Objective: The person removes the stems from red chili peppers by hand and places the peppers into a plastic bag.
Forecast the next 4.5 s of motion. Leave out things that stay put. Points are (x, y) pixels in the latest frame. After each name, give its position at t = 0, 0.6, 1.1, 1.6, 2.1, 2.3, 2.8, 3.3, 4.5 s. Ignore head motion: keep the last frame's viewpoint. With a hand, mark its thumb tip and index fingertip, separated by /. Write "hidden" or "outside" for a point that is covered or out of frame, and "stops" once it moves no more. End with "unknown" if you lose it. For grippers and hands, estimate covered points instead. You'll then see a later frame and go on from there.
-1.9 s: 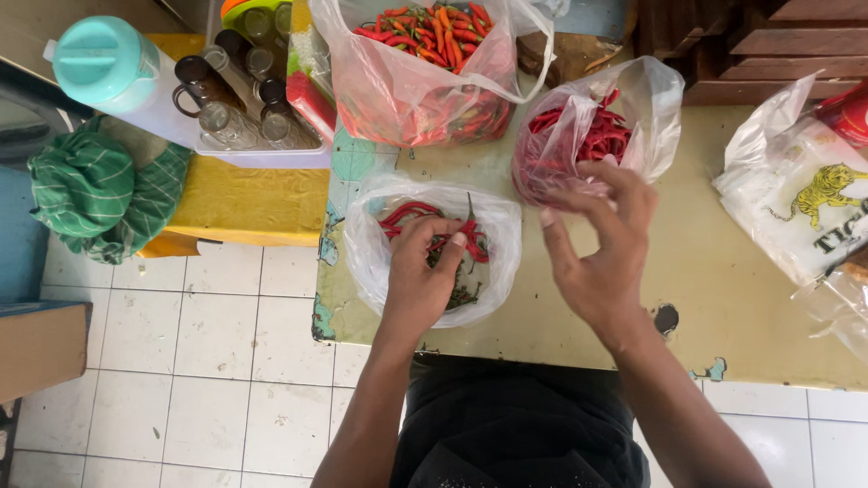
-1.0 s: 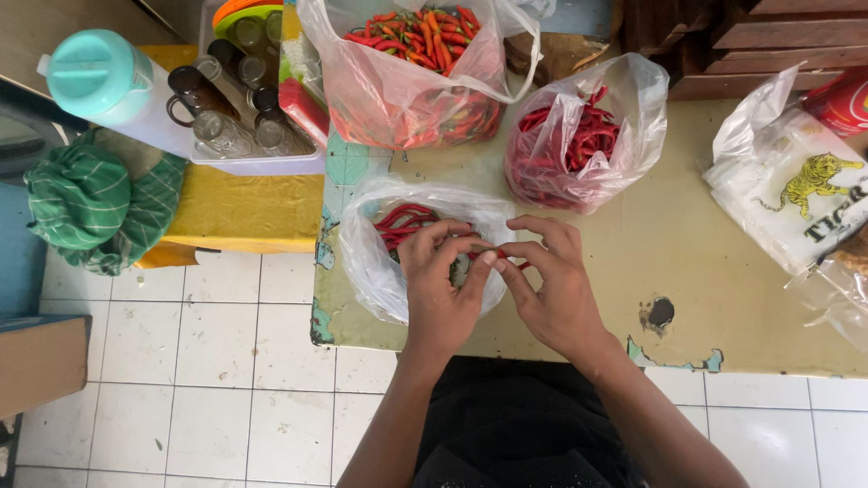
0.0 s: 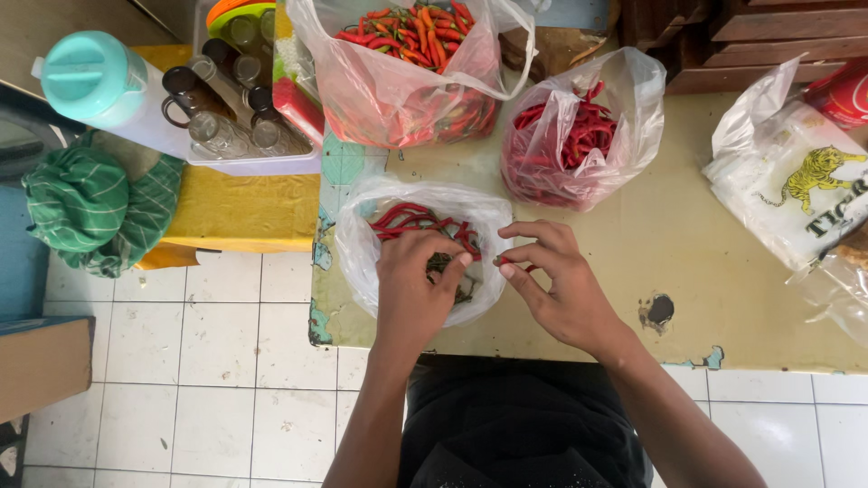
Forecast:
red chili pepper: (502, 262) (492, 268) (483, 266) (477, 272) (519, 250) (544, 251) (603, 171) hidden hidden
red chili pepper: hidden hidden hidden hidden hidden hidden hidden (454, 250) (485, 274)
left hand: (468, 257)/(459, 251) (476, 271)/(473, 260) (467, 268)/(464, 260) (464, 267)/(467, 264) (453, 262)/(456, 249) (456, 251)/(461, 242) (460, 258)/(453, 244) (439, 257)/(438, 246) (470, 276)/(469, 271)
right hand: (504, 272)/(500, 263) (490, 280)/(489, 266) (484, 277)/(482, 262) (482, 280)/(473, 274) (519, 265)/(518, 251) (540, 264)/(545, 248) (595, 186)/(609, 167) (587, 130)/(585, 110) (491, 279)/(486, 266)

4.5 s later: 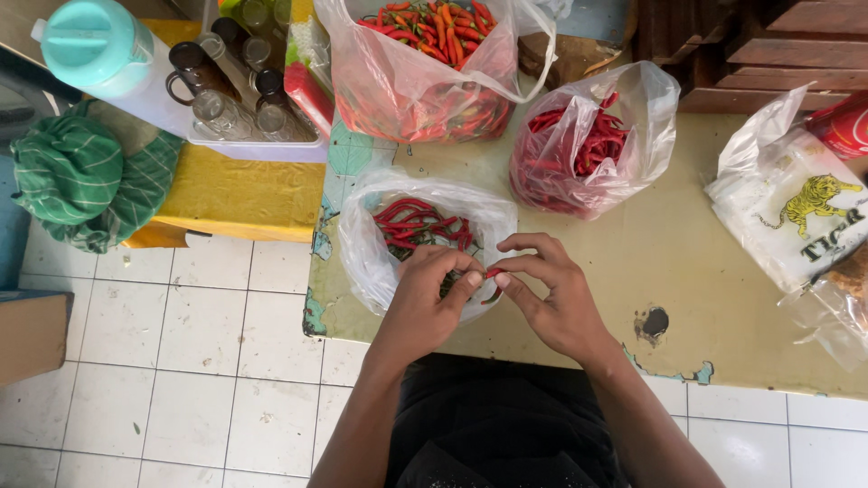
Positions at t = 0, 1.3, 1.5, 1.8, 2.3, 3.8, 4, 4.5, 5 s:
red chili pepper: (494, 277) (562, 267) (579, 251) (625, 161) hidden hidden hidden hidden hidden
red chili pepper: hidden hidden hidden (438, 241) (448, 240) (492, 275) (494, 279) (515, 269) (570, 236)
left hand: (479, 277)/(477, 272) (466, 254)/(449, 243) (467, 252)/(452, 238) (464, 240)/(454, 237) (455, 243)/(455, 237) (490, 263)/(484, 252) (489, 267)/(487, 257) (448, 263)/(448, 258) (470, 242)/(463, 226)
right hand: (499, 282)/(495, 268) (573, 264)/(559, 259) (592, 251)/(582, 242) (627, 171)/(638, 161) (603, 146)/(602, 127) (498, 277)/(495, 277) (496, 282)/(494, 284) (527, 262)/(525, 262) (589, 235)/(582, 226)

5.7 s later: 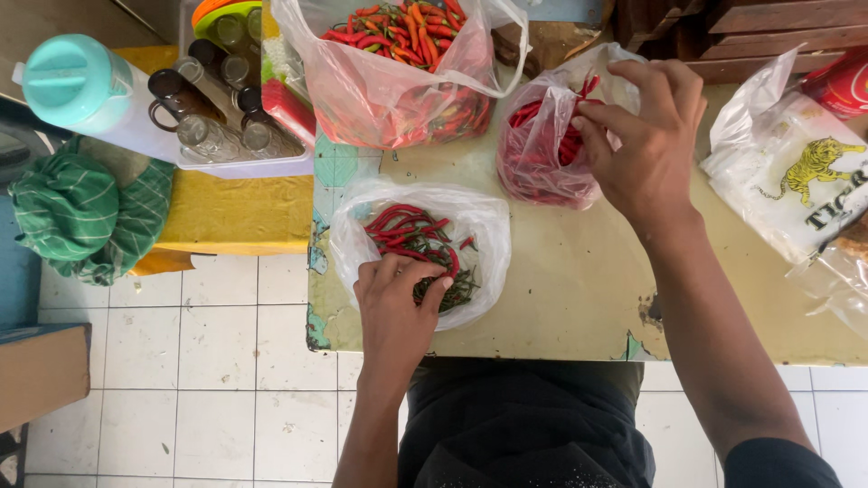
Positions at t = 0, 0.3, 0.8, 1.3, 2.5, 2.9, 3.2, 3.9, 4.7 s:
red chili pepper: (453, 260) (461, 252) (510, 259) (499, 296) (527, 293) (587, 250) hidden hidden hidden
small red chili piece: hidden hidden hidden hidden hidden hidden (478, 273) (494, 261) (523, 251)
left hand: (448, 282)/(440, 273) (459, 274)/(450, 263) (509, 292)/(502, 280) (497, 276)/(490, 264) (460, 249)/(455, 238) (468, 250)/(459, 242) (480, 283)/(471, 271) (497, 272)/(498, 269) (486, 276)/(473, 273)
right hand: (591, 126)/(590, 114) (570, 183)/(569, 173) (513, 267)/(508, 257) (502, 286)/(494, 280) (532, 289)/(530, 279) (596, 246)/(597, 233) (600, 134)/(605, 122) (503, 284)/(503, 256) (529, 260)/(526, 246)

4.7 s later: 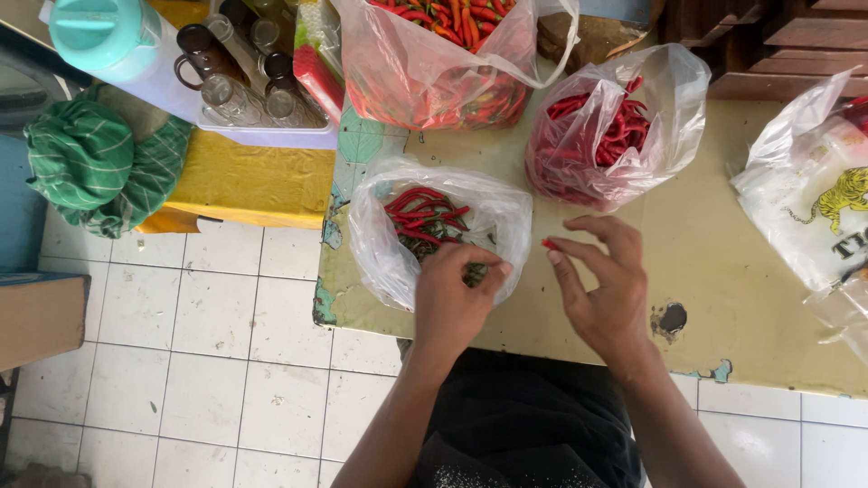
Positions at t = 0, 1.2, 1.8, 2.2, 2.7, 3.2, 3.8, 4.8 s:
long red chili pepper: hidden (467, 238) (539, 234) (551, 244) (548, 272) (563, 236) (658, 164) (639, 91)
long red chili pepper: hidden (471, 289) (471, 289) (471, 289) (471, 289) (471, 289) (471, 289) (507, 224)
left hand: (507, 265)/(494, 262) (450, 201)/(441, 193) (503, 231)/(503, 216) (505, 249)/(502, 240) (494, 254)/(500, 254) (471, 268)/(461, 269) (458, 292)/(449, 290) (470, 246)/(465, 240)
right hand: (553, 253)/(552, 239) (628, 161)/(626, 146) (519, 240)/(526, 224) (528, 258)/(530, 245) (527, 264)/(517, 270) (579, 216)/(568, 213) (662, 175)/(683, 176) (636, 158)/(628, 142)

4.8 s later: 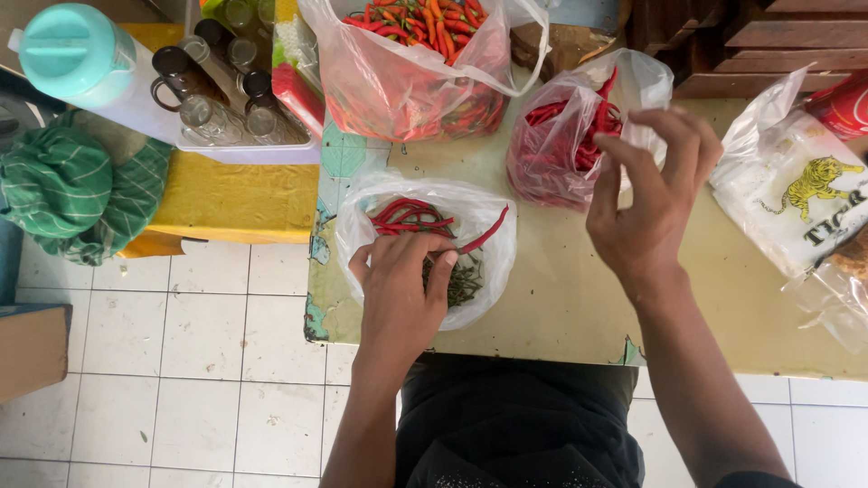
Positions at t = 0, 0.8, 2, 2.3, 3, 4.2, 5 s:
long red chili pepper: (484, 235) (503, 259) (558, 244) (570, 237) (611, 124) hidden hidden
small curved red chili: hidden hidden hidden hidden (450, 247) (489, 241) (538, 220)
left hand: (453, 257)/(448, 250) (484, 250)/(476, 243) (420, 243)/(422, 239) (430, 249)/(429, 238) (443, 255)/(437, 242) (480, 246)/(469, 241) (436, 232)/(433, 222)
right hand: (606, 161)/(597, 147) (495, 263)/(498, 246) (573, 248)/(570, 234) (588, 241)/(588, 226) (615, 135)/(621, 125) (497, 262)/(500, 248) (542, 243)/(548, 229)

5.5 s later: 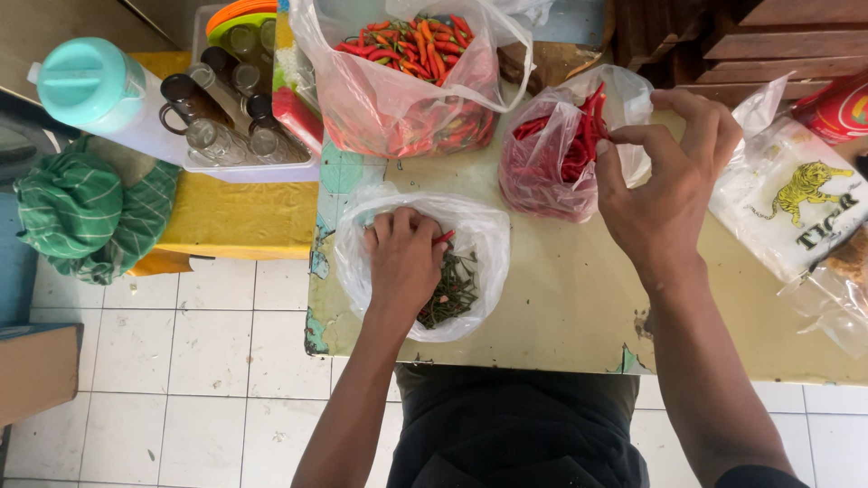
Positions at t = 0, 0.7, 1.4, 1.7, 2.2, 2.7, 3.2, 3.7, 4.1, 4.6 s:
short red chili piece: (445, 237) (465, 232) (513, 254) (550, 239) (607, 134) hidden hidden hidden hidden hidden
red chili pepper: hidden hidden hidden hidden hidden (432, 224) (509, 256) (501, 258) (502, 262) (530, 260)
left hand: (442, 246)/(435, 233) (457, 244)/(451, 238) (515, 263)/(510, 262) (440, 257)/(436, 249) (409, 251)/(416, 239) (426, 236)/(420, 225) (489, 256)/(488, 243) (479, 258)/(478, 249) (464, 253)/(473, 255) (422, 251)/(418, 241)
right hand: (612, 155)/(615, 149) (552, 213)/(559, 198) (518, 273)/(522, 253) (554, 252)/(557, 236) (611, 153)/(616, 143) (603, 146)/(603, 136) (495, 271)/(498, 243) (503, 269)/(501, 253) (499, 275)/(494, 260) (522, 270)/(520, 256)

